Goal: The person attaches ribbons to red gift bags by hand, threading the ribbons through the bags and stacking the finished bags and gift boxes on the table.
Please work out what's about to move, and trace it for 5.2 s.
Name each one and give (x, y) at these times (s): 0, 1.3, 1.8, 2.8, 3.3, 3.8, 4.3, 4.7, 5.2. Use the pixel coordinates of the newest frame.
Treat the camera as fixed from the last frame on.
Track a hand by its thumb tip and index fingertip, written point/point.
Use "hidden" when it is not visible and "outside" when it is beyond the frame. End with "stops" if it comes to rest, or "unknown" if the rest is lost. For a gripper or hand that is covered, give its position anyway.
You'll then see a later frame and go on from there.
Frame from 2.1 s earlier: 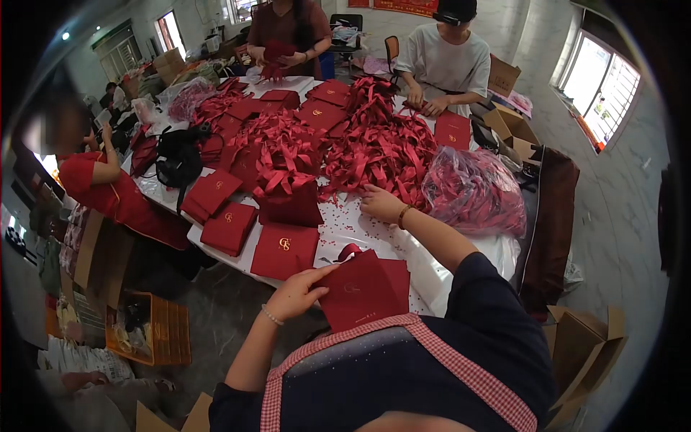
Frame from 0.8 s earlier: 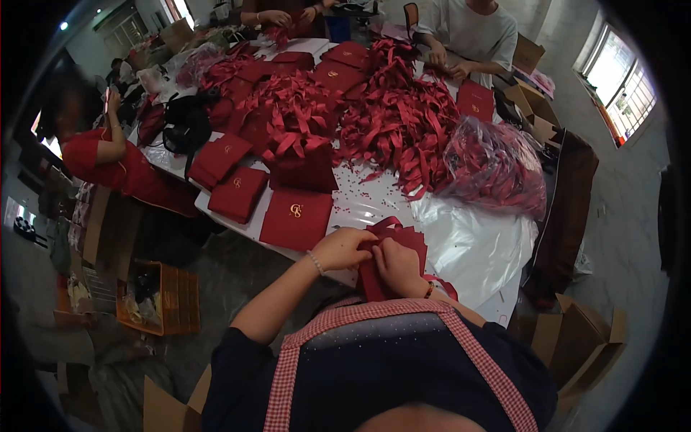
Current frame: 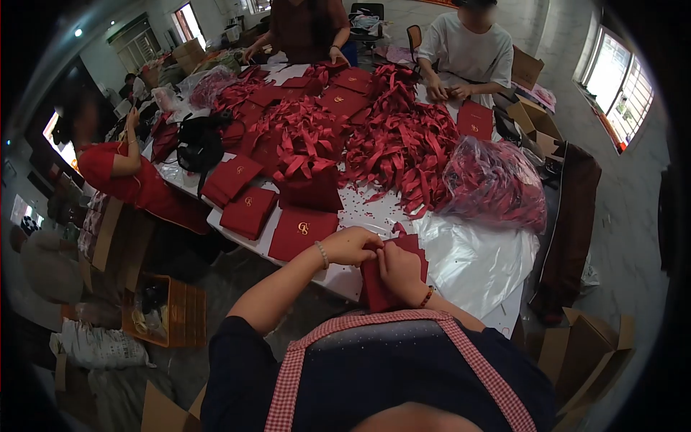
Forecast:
red gift bag with gold logo: (387, 281) (386, 288) (380, 286) (391, 288) (396, 286) (395, 282) (401, 281) (393, 284) (395, 285)
red satin ribbon: hidden hidden hidden hidden hidden hidden (435, 281) (415, 266) (396, 287)
left hand: (373, 257)/(380, 251) (372, 271)/(377, 260) (366, 263)/(373, 255) (381, 266)/(387, 253) (388, 257)/(382, 264) (372, 231)/(373, 213) (394, 253)/(390, 246) (401, 266)/(397, 257) (399, 266)/(402, 259)
right hand: (379, 252)/(386, 254) (378, 262)/(386, 265) (386, 260)/(390, 262) (388, 268)/(392, 252) (388, 267)/(395, 266) (385, 263)/(391, 250) (456, 301)/(441, 290) (425, 276)/(417, 282) (418, 274)/(410, 285)

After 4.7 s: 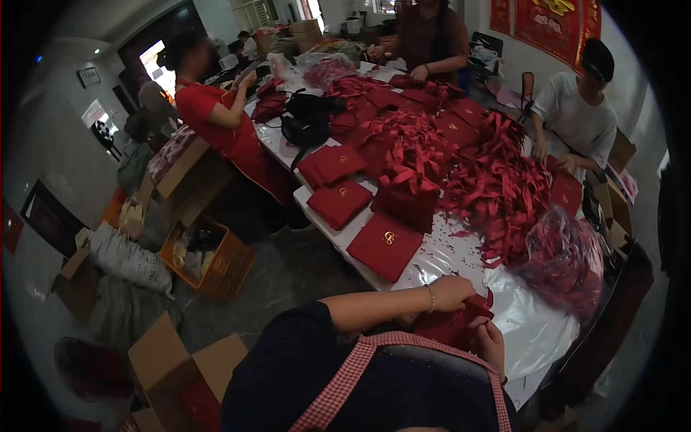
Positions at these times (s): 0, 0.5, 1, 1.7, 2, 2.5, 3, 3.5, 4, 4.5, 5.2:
red gift bag with gold logo: (450, 321) (446, 323) (444, 322) (445, 322) (452, 319) (451, 321) (449, 322) (451, 322) (451, 320) (455, 322) (498, 266)
red satin ribbon: (477, 311) (451, 324) (448, 326) (452, 334) (459, 343) (459, 342) (460, 340) (461, 341) (461, 343) (467, 344) (532, 253)
left hand: (464, 307)/(463, 297) (463, 306)/(467, 301) (463, 310)/(472, 303) (471, 315)/(474, 310) (471, 322)/(468, 318) (472, 322)/(469, 318) (471, 317)/(466, 313) (471, 323)/(467, 316) (470, 319)/(467, 315) (475, 319)/(475, 316) (412, 252)/(411, 248)
right hand: (482, 324)/(473, 327) (476, 320)/(466, 327) (476, 319)/(469, 325) (475, 318)/(473, 325) (478, 323)/(470, 328) (475, 316)/(468, 320) (476, 318)/(472, 328) (479, 318)/(473, 326) (479, 325)/(474, 325) (489, 332)/(487, 324) (542, 281)/(537, 284)

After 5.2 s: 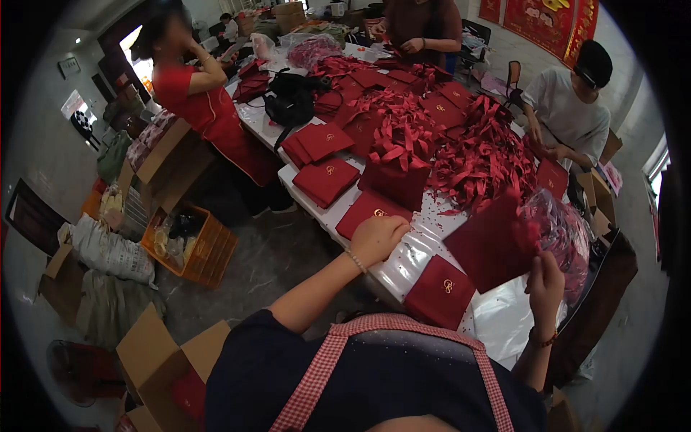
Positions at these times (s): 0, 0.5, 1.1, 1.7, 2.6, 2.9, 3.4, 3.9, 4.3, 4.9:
red gift bag with gold logo: (491, 244) (371, 92) (354, 126) hidden hidden hidden hidden hidden hidden hidden
red satin ribbon: (526, 231) (378, 70) (356, 98) hidden hidden hidden hidden hidden hidden hidden
stack of red gift bags with ribbon handles: (394, 181) (394, 181) (394, 181) (394, 181) (394, 176) (399, 176) (406, 158) (401, 165) stops
thin stack of flat red gift bags: (441, 292) (441, 292) (441, 292) (450, 295) (435, 275) stops
stack of flat red gift bags with gold logos: (369, 215) (369, 215) (369, 215) (369, 215) (369, 215) (369, 215) (369, 215) (369, 215) (378, 225) (416, 223)
left hand: (405, 229)/(404, 225) (346, 246)/(346, 243) (339, 254)/(339, 249) (422, 294)/(417, 271) (385, 179)/(359, 146) (389, 184)/(368, 152) (396, 168)/(369, 143) (382, 159)/(358, 134) (367, 222)/(353, 211) (389, 224)/(375, 189)
right hand: (536, 259)/(531, 261) (389, 80)/(395, 82) (364, 92)/(367, 90) (468, 302)/(472, 317) (407, 187)/(436, 178) (403, 182)/(416, 181) (405, 178)/(424, 165) (415, 180)/(443, 174) (395, 237)/(396, 237) (435, 226)/(439, 218)

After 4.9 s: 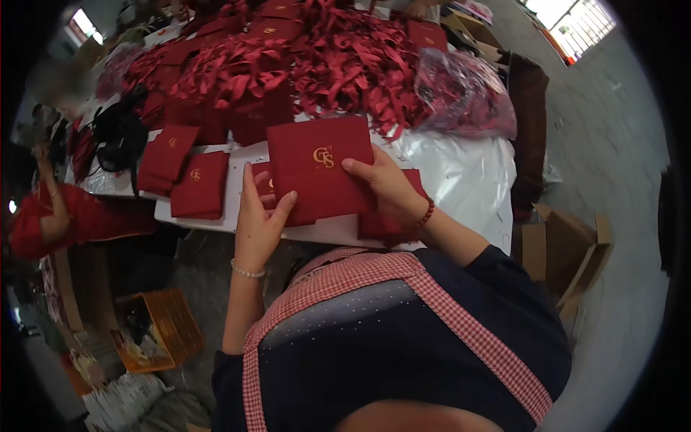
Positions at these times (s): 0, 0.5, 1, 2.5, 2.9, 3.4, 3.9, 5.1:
stack of flat red gift bags with gold logos: (322, 168) (394, 210) (394, 212) (393, 211) (393, 211) (385, 214) stops
red satin ribbon: hidden hidden hidden (390, 116) (483, 85) (451, 225) (450, 225) (446, 231)
left hand: (295, 194)/(251, 166) (385, 227)/(356, 192) (389, 223)/(364, 204) (389, 217)/(344, 186) (386, 211)/(347, 177) (380, 212)/(372, 186) (367, 206)/(371, 187) (376, 202)/(377, 197)
right hand: (346, 160)/(343, 146) (415, 208)/(432, 192) (416, 211)/(421, 193) (389, 128)/(389, 123) (505, 49)/(493, 36) (393, 194)/(392, 202) (397, 202)/(396, 202) (380, 196)/(385, 195)

